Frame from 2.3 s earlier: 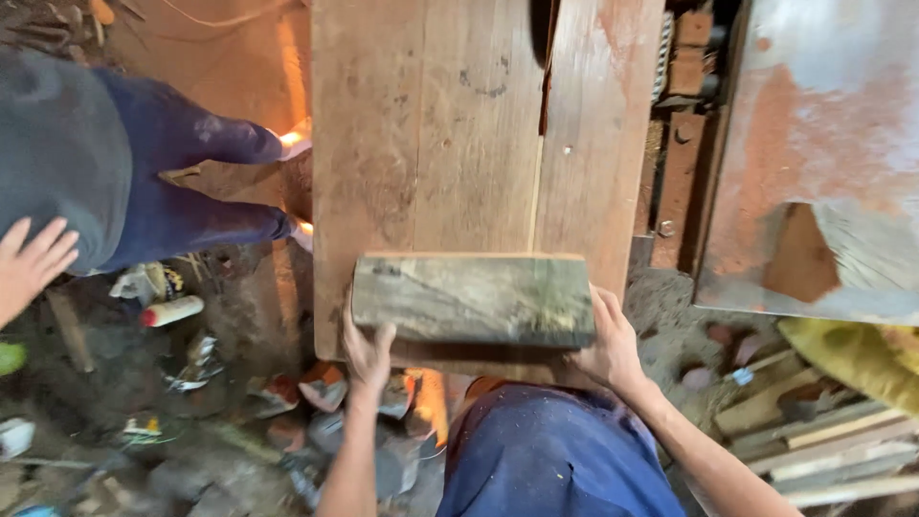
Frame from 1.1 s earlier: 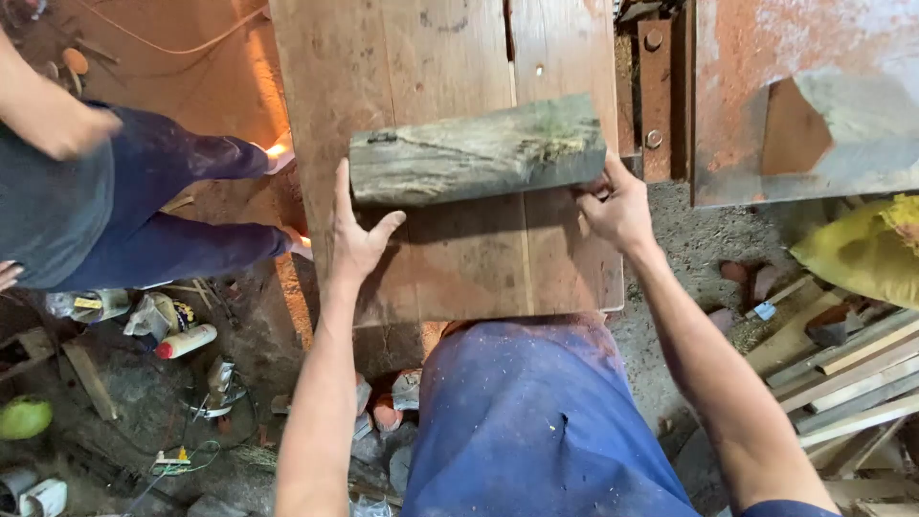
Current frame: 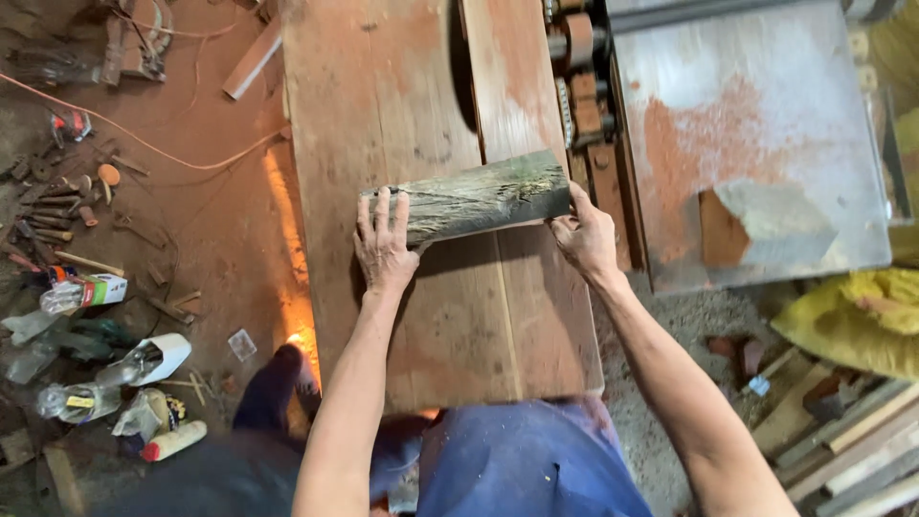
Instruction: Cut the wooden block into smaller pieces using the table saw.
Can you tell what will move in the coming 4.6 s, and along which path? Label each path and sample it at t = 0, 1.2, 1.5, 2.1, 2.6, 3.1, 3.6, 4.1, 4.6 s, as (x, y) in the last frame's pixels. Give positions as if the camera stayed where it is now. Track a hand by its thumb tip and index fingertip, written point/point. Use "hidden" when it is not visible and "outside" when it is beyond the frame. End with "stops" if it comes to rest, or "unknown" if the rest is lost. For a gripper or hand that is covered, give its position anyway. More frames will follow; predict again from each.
weathered grey wooden block: (467, 200) (463, 158) (462, 156) (461, 156) (458, 154) (457, 155) (456, 144) (453, 129) (452, 122)
left hand: (408, 246)/(405, 198) (425, 201)/(405, 151) (425, 201)/(409, 151) (425, 203)/(411, 153) (428, 200)/(416, 150) (426, 196)/(415, 147) (411, 191)/(413, 137) (407, 179)/(411, 124) (434, 171)/(420, 114)
right hand: (552, 224)/(568, 183) (551, 186)/(566, 135) (539, 183)/(548, 131) (541, 183)/(558, 124) (539, 188)/(546, 130) (545, 190)/(543, 129) (534, 177)/(538, 112) (541, 160)/(536, 92) (531, 153)/(530, 83)

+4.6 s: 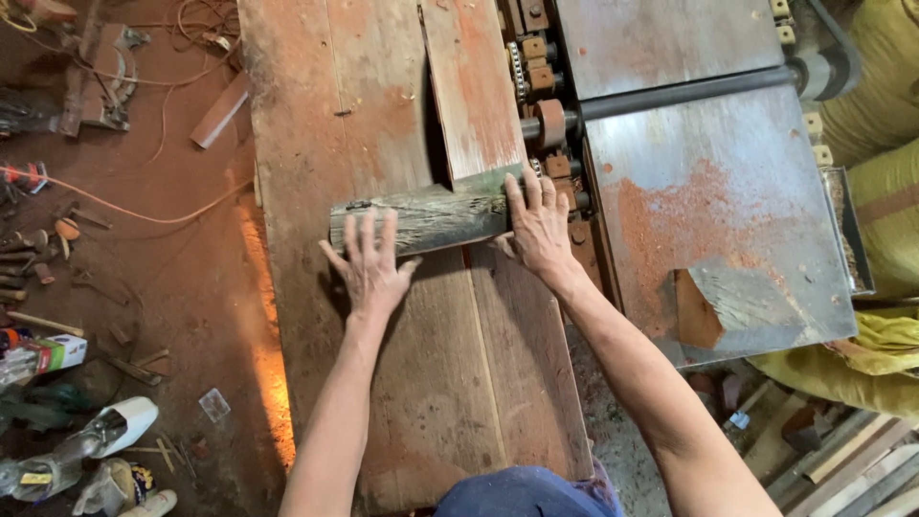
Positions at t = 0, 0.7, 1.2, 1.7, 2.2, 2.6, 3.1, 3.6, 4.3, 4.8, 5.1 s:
weathered grey wooden block: (428, 217) (430, 204) (426, 192) (426, 178) (421, 167) (377, 153) (362, 240) (401, 390) (404, 394) (420, 396) (428, 391)
short mossy wood chunk: hidden hidden hidden hidden hidden (477, 118) (528, 273) (546, 429) (553, 395) (492, 405) (495, 416)
left hand: (411, 264)/(395, 214) (433, 239)/(422, 207) (431, 230)/(420, 196) (427, 216)/(416, 183) (423, 202)/(411, 169) (408, 179)/(396, 139) (375, 291)/(350, 240) (437, 450)/(385, 406) (427, 450)/(383, 408) (430, 461)/(398, 411) (424, 459)/(402, 402)
right hand: (509, 241)/(504, 179) (497, 228)/(486, 178) (491, 220)/(485, 166) (487, 208)/(482, 152) (485, 186)/(478, 136) (489, 152)/(477, 110) (548, 305)/(534, 279) (527, 508)/(593, 434) (550, 455)/(580, 385) (495, 459)/(507, 395) (478, 472)/(511, 400)

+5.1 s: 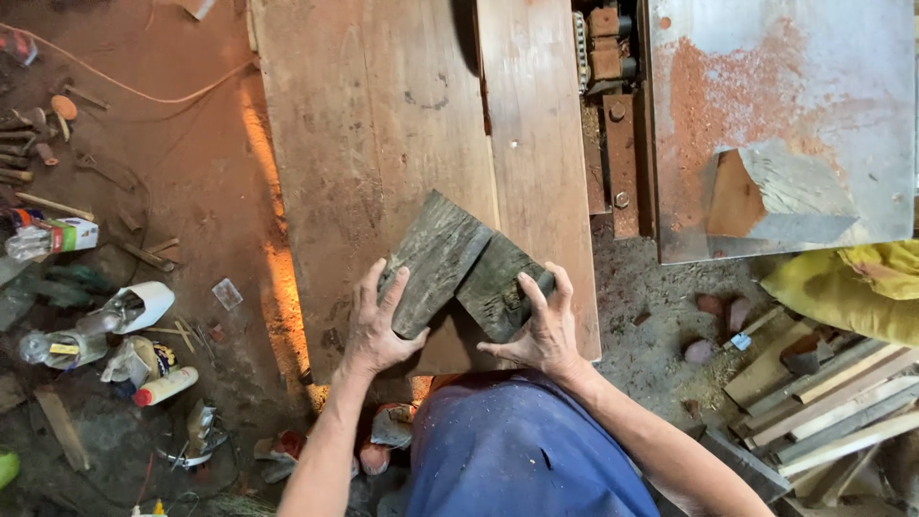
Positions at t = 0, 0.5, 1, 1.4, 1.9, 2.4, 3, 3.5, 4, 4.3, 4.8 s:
weathered grey wooden block: (434, 261) (441, 244) (443, 243) (445, 244) (439, 241) (461, 214) (495, 150) (493, 102) (490, 94) (489, 96) (489, 86)
short mossy wood chunk: (503, 287) (496, 299) (490, 302) (531, 292) (757, 63) (789, 80) stops
left hand: (426, 329)/(406, 267) (407, 311)/(419, 247) (439, 294)/(418, 242) (438, 293)/(415, 246) (434, 290)/(409, 245) (461, 263)/(424, 221) (462, 199)/(443, 152) (455, 151)/(434, 103) (448, 147)/(430, 98) (447, 146)/(432, 96) (446, 137)/(431, 87)
right hand: (480, 342)/(522, 271) (492, 346)/(535, 265) (468, 354)/(496, 276) (525, 331)/(547, 286) (740, 72)/(781, 52) (641, 155)/(650, 129) (548, 183)/(552, 122) (544, 141)/(546, 74) (544, 134)/(544, 63) (543, 135)/(543, 67) (537, 131)/(537, 63)

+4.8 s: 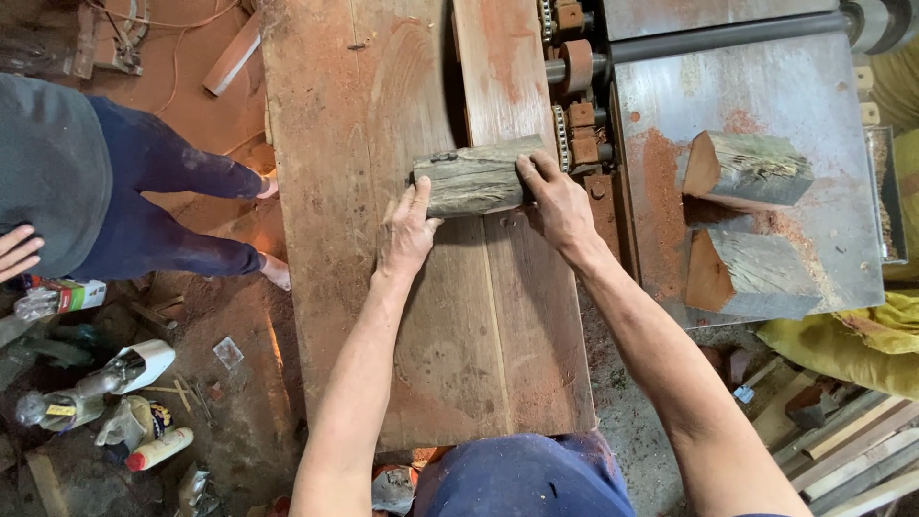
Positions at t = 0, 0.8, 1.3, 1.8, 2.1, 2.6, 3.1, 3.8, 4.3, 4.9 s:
weathered grey wooden block: (478, 178) (473, 161) (471, 148) (469, 136) (468, 128) (467, 109) (479, 80) (530, 362) (528, 377) (543, 386)
small grey wood chunk with orange cut face: hidden hidden hidden hidden hidden hidden (430, 91) (424, 398) (417, 444) outside
left hand: (440, 219)/(426, 178) (435, 205)/(422, 161) (431, 192)/(422, 149) (430, 182)/(419, 137) (428, 174)/(418, 128) (427, 153)/(417, 108) (423, 129)/(418, 85) (422, 437)/(398, 405) (434, 489)/(407, 438) outside/(437, 500)
right hand: (523, 217)/(519, 162) (525, 191)/(516, 139) (522, 181)/(514, 126) (517, 170)/(512, 114) (518, 162)/(511, 105) (515, 134)/(508, 86) (514, 93)/(507, 62) (577, 398)/(561, 343) (514, 439)/(580, 359) (575, 410)/(572, 375)

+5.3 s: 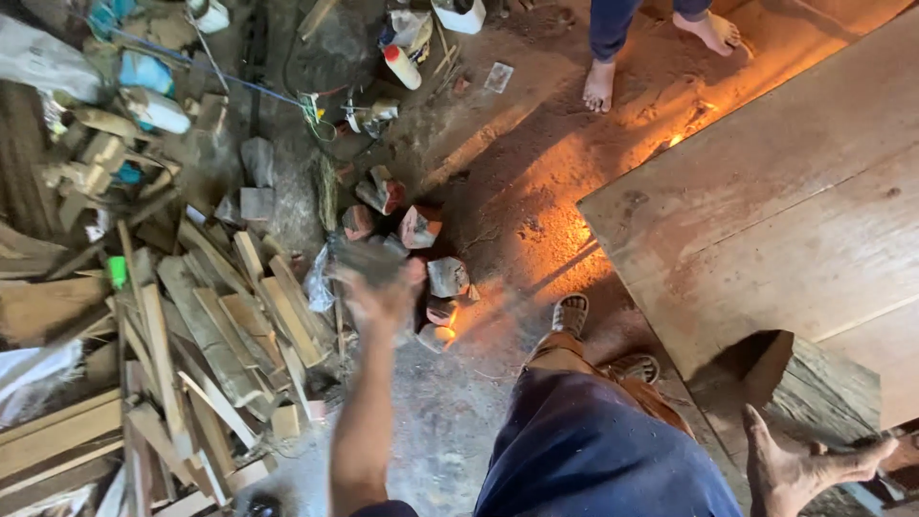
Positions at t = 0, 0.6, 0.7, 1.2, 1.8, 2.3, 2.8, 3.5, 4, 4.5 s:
weathered grey wooden block: (816, 393) (827, 400) (855, 409) (893, 392) outside outside outside outside outside outside
small grey wood chunk with orange cut face: (368, 264) (323, 216) stops
left hand: (357, 284)/(365, 278) (661, 397)/(666, 380) (709, 423)/(713, 403) (811, 397)/(809, 418) outside/(897, 339) outside outside outside outside outside
right hand: (751, 404)/(893, 437) (758, 418)/(909, 440) (779, 423)/outside (829, 416)/outside outside outside outside outside outside (914, 435)/outside

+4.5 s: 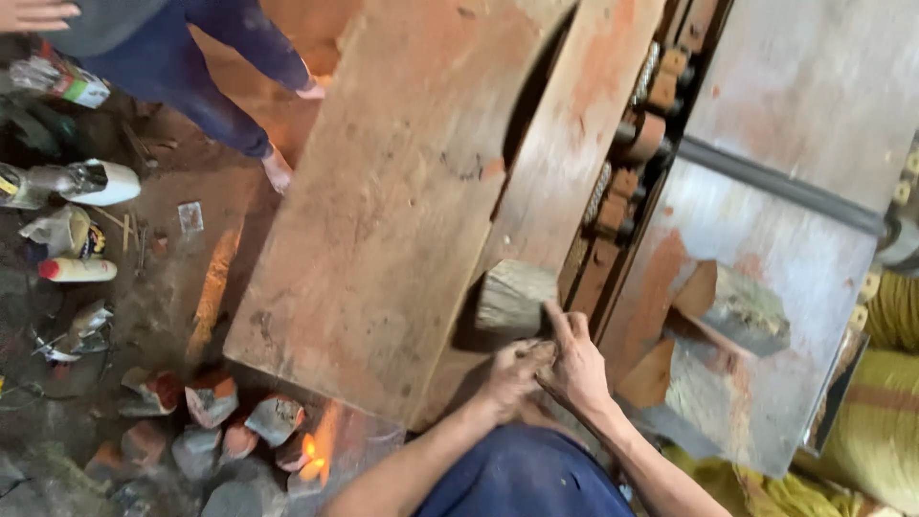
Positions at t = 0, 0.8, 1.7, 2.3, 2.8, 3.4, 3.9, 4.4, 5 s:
weathered grey wooden block: (515, 299) (530, 268) (538, 207) (541, 195) (543, 185) (546, 175) (549, 168) (550, 160) (554, 151)
left hand: (556, 335)/(548, 346) (547, 303)/(523, 300) (547, 242)/(527, 249) (546, 230)/(527, 235) (550, 221)/(535, 226) (555, 211)/(540, 219) (556, 201)/(545, 212) (556, 191)/(539, 201) (559, 188)/(539, 201)
right hand: (541, 356)/(549, 297) (532, 317)/(552, 246) (540, 247)/(567, 189) (546, 237)/(569, 175) (546, 225)/(573, 167) (543, 212)/(578, 156) (546, 205)/(581, 153) (549, 199)/(583, 145) (557, 187)/(588, 137)

